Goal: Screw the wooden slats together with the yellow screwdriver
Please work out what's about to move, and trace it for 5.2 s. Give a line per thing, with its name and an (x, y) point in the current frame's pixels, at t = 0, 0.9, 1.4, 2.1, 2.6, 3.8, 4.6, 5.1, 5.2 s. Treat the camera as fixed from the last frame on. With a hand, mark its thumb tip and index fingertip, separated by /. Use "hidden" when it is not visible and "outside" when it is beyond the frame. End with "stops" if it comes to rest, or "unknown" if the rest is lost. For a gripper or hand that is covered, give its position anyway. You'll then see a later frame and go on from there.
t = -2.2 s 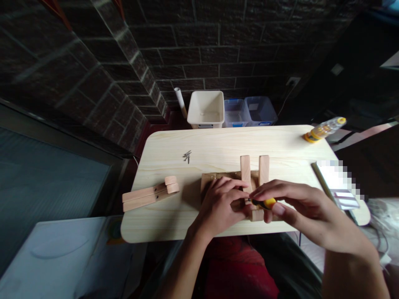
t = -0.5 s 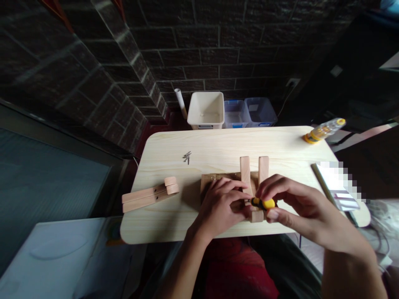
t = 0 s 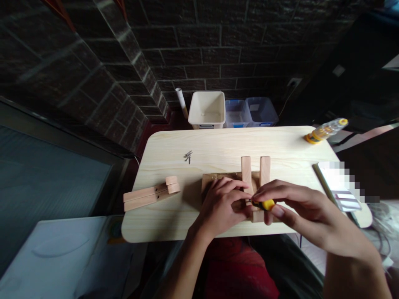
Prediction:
right hand: (271, 213)/(255, 204) (271, 209)/(260, 200) (270, 214)/(260, 209) (272, 214)/(261, 209) (271, 217)/(263, 208) (271, 220)/(267, 208) (272, 221)/(267, 211) (278, 212)/(270, 206) (278, 211)/(269, 209)

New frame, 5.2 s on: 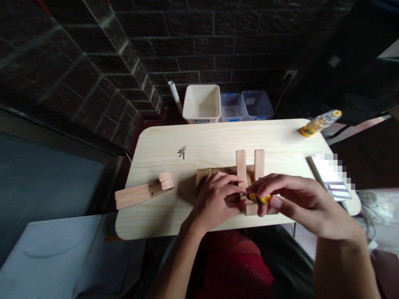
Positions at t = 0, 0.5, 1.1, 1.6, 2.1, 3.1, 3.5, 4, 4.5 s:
right hand: (270, 204)/(261, 202) (261, 213)/(251, 204) (266, 205)/(250, 199) (263, 209)/(258, 202) (265, 207)/(250, 202) (267, 205)/(252, 199) (270, 203)/(254, 195) (258, 209)/(251, 200) (264, 209)/(251, 211)

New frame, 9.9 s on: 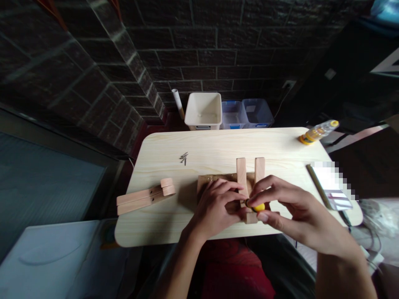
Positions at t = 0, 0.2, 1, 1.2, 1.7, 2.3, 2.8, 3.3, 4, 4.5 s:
yellow and black screwdriver: (257, 206) (259, 204) (262, 200) (254, 203) (258, 207) (256, 207) (257, 204) (255, 203) (249, 203) (238, 204)
right hand: (259, 219)/(249, 210) (264, 213)/(249, 204) (262, 213)/(258, 205) (259, 219)/(248, 215) (259, 218)/(251, 214) (263, 215)/(250, 208) (263, 216)/(252, 210) (262, 211)/(251, 206) (250, 212)/(244, 202) (244, 216)/(228, 204)

